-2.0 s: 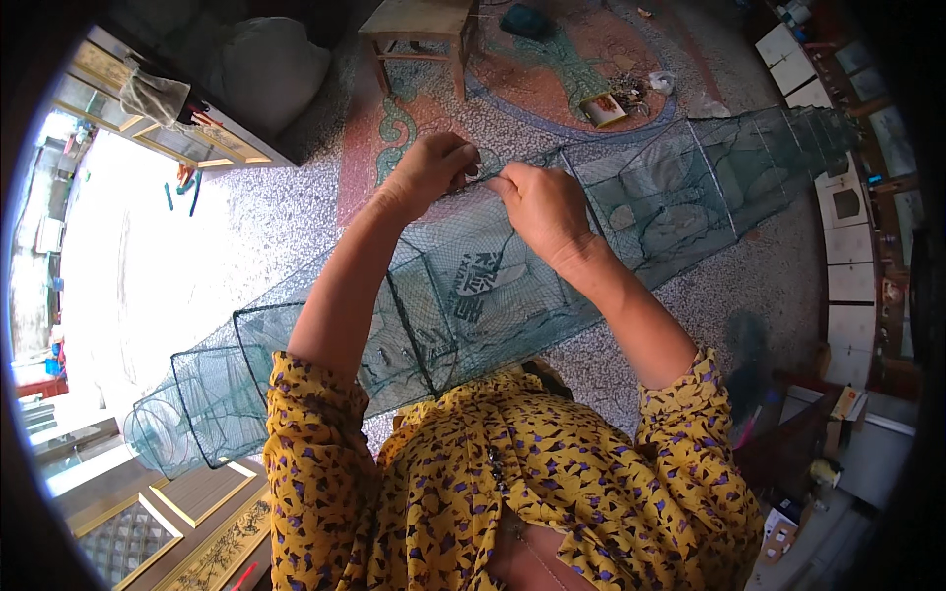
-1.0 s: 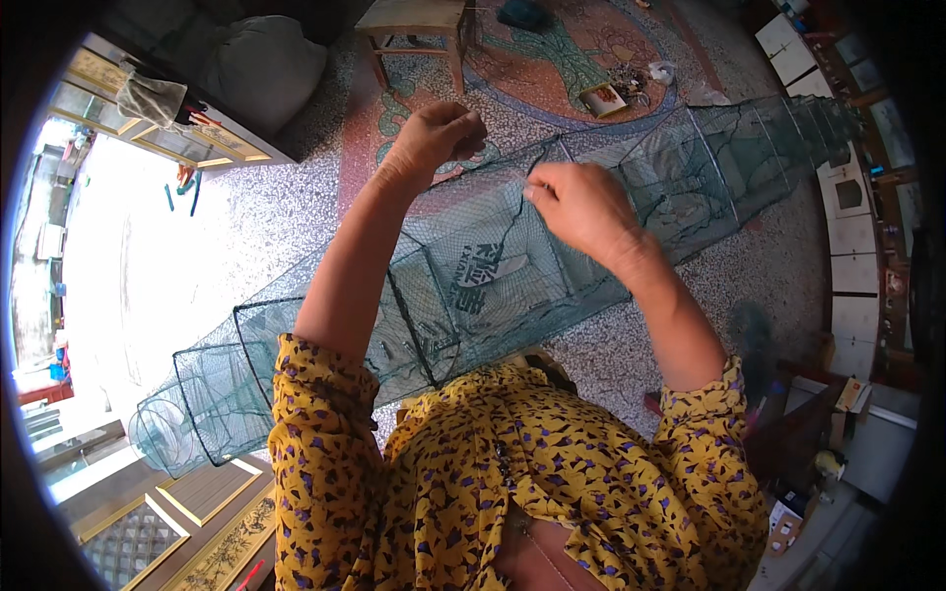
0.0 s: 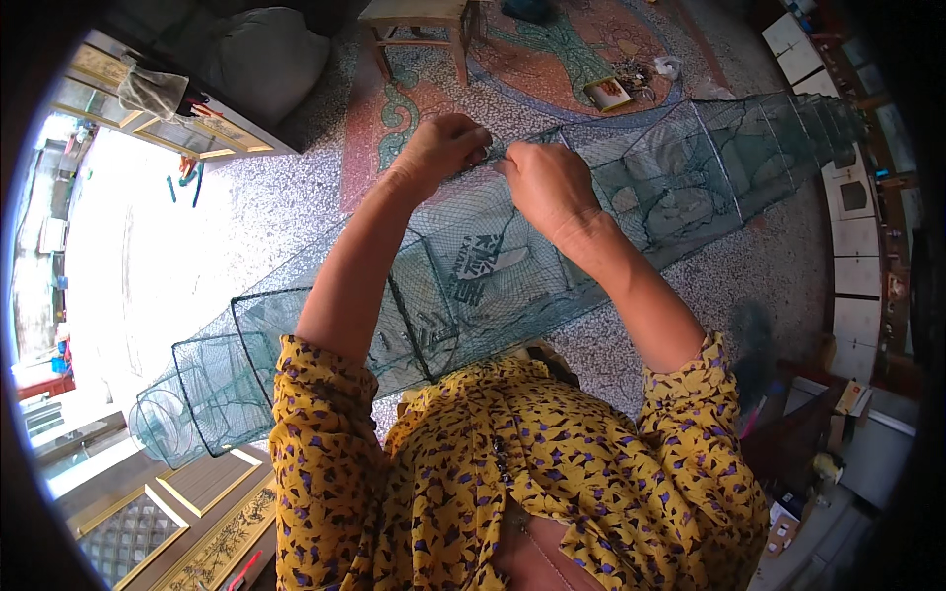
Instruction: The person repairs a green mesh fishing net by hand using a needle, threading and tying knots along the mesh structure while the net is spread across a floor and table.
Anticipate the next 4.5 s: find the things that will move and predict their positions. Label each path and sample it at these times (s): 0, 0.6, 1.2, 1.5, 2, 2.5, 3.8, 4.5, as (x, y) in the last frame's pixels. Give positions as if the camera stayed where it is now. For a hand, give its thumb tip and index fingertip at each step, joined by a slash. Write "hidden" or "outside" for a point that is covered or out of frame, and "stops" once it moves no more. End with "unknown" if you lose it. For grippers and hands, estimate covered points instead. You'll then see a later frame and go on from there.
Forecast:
green netting needle: (498, 161) (503, 49) (527, 170) (522, 174) (498, 129) (487, 68) (504, 120) (576, 84)
left hand: (488, 132)/(485, 141) (475, 116)/(483, 113) (482, 100)/(485, 108) (486, 108)/(489, 114) (483, 101)/(489, 110) (515, 152)/(522, 146) (495, 101)/(499, 114) (510, 119)/(510, 131)
right hand: (503, 162)/(517, 167) (531, 3)/(519, 18) (530, 175)/(545, 181) (531, 171)/(541, 174) (499, 130)/(517, 132) outside (509, 126)/(516, 124) (595, 14)/(584, 35)

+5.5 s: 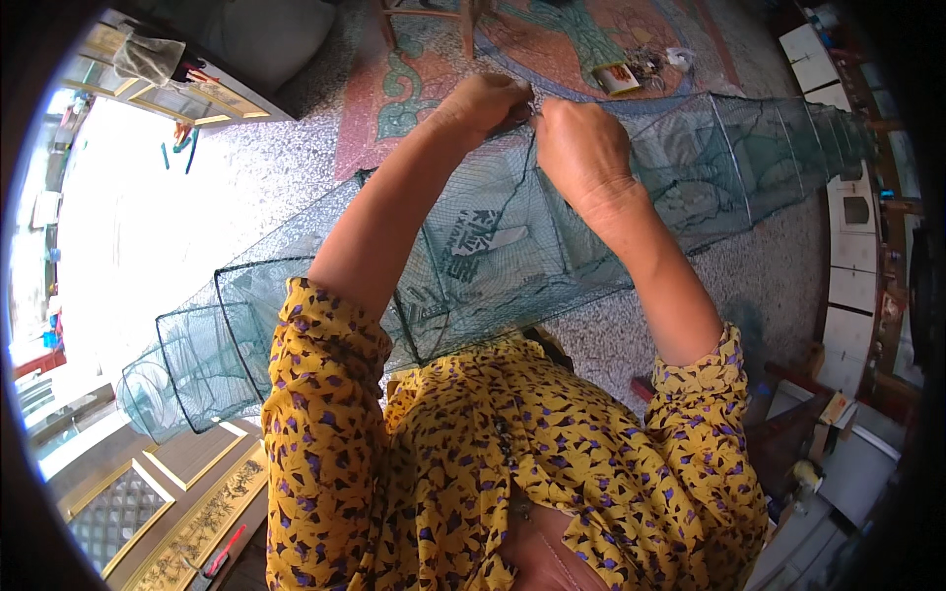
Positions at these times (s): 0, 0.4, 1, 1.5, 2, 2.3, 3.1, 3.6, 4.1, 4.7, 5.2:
green netting needle: (535, 112) (535, 109) (644, 107) (565, 124) (556, 111) (547, 94) (566, 93) (580, 92) (574, 107) (576, 136) (571, 70)
left hand: (531, 82)/(532, 96) (514, 67)/(521, 81) (540, 92)/(540, 102) (533, 67)/(534, 75) (542, 87)/(546, 91) (539, 70)/(544, 80) (562, 95)/(567, 99) (549, 70)/(550, 77) (561, 84)/(563, 89) (544, 61)/(552, 72) (545, 81)/(553, 89)
right hand: (551, 127)/(549, 124) (535, 61)/(544, 70) (657, 109)/(665, 124) (572, 133)/(589, 142) (560, 123)/(573, 128) (550, 101)/(563, 103) unknown

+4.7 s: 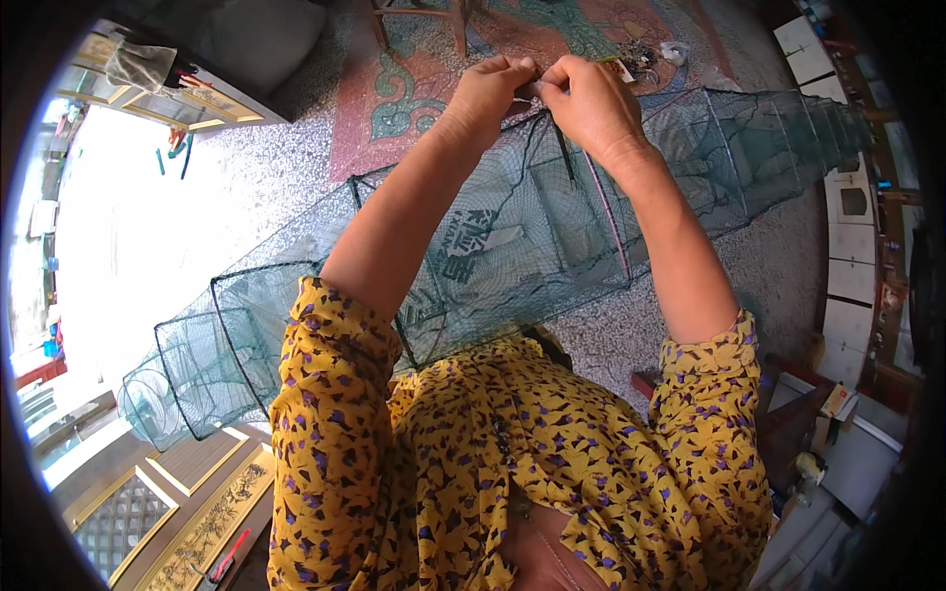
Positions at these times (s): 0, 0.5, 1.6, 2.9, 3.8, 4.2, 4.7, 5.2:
green netting needle: (560, 136) (554, 69) hidden (542, 107) hidden hidden (472, 249) (418, 250)
long green mesh fishing net trap: (491, 235) (488, 236) (488, 233) (492, 237) (454, 249) (456, 246) (411, 242) (392, 300)
left hand: (527, 61)/(535, 72) (529, 81)/(537, 88) (545, 89)/(549, 97) (541, 108)/(545, 108) (515, 106)/(517, 109) (501, 162)/(497, 152) (486, 241)/(451, 191) (391, 199)/(404, 197)
right hand: (543, 88)/(552, 84) (551, 35)/(566, 34) outside (552, 103)/(558, 95) unknown

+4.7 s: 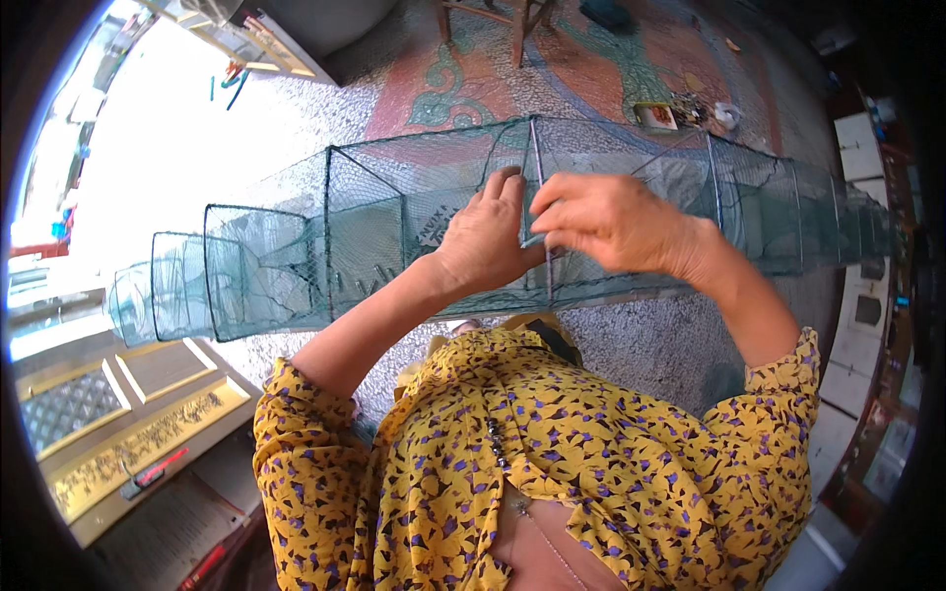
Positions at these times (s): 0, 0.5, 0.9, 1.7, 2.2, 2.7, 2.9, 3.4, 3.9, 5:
green netting needle: (535, 239) (474, 229) (485, 203) (506, 154) (459, 160) (548, 81) (522, 81) (518, 153) (483, 176) (518, 163)
long green mesh fishing net trap: (466, 222) (435, 269) (442, 261) stops
left hand: (537, 241)/(518, 186) (468, 171)/(479, 175) (486, 180)/(495, 159) (502, 200)/(512, 176) (505, 198)/(489, 170) (503, 197)/(491, 133) (498, 199)/(487, 163) (505, 192)/(483, 163) (507, 186)/(482, 173) (503, 198)/(485, 183)
right hand: (556, 244)/(553, 229) (497, 299)/(495, 298) (476, 285)/(478, 281) (508, 147)/(509, 147) (435, 173)/(437, 168) outside (522, 76)/(522, 79) (534, 150)/(538, 146) (484, 159)/(485, 148) (532, 157)/(535, 151)

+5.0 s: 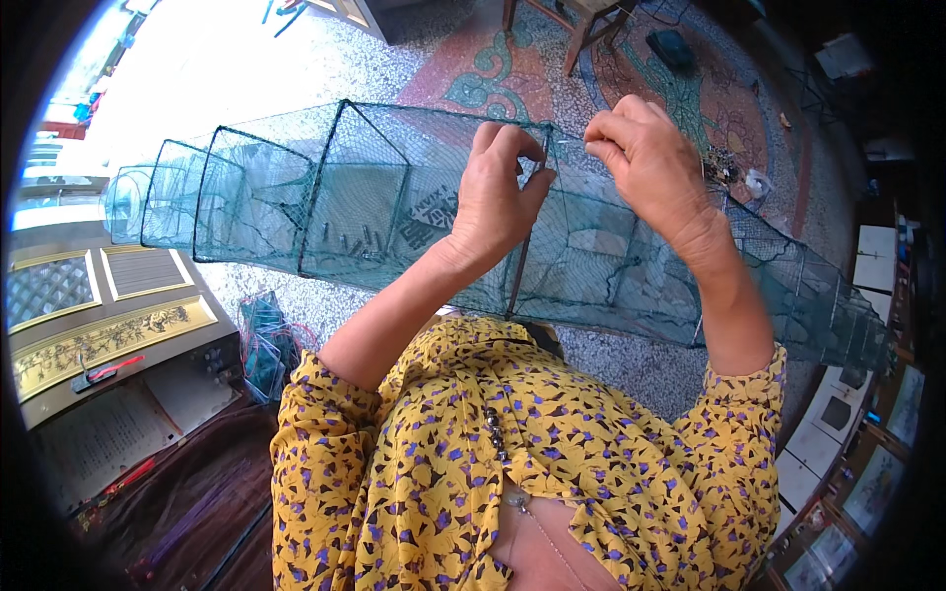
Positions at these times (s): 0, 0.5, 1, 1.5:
green netting needle: (578, 142) (539, 152) (597, 150) (663, 152)
left hand: (546, 174)/(533, 152) (553, 174)/(524, 162) (555, 169)/(516, 126) (544, 180)/(553, 150)
right hand: (594, 140)/(599, 136) (548, 144)/(551, 129) (477, 62)/(483, 57) (675, 131)/(672, 135)

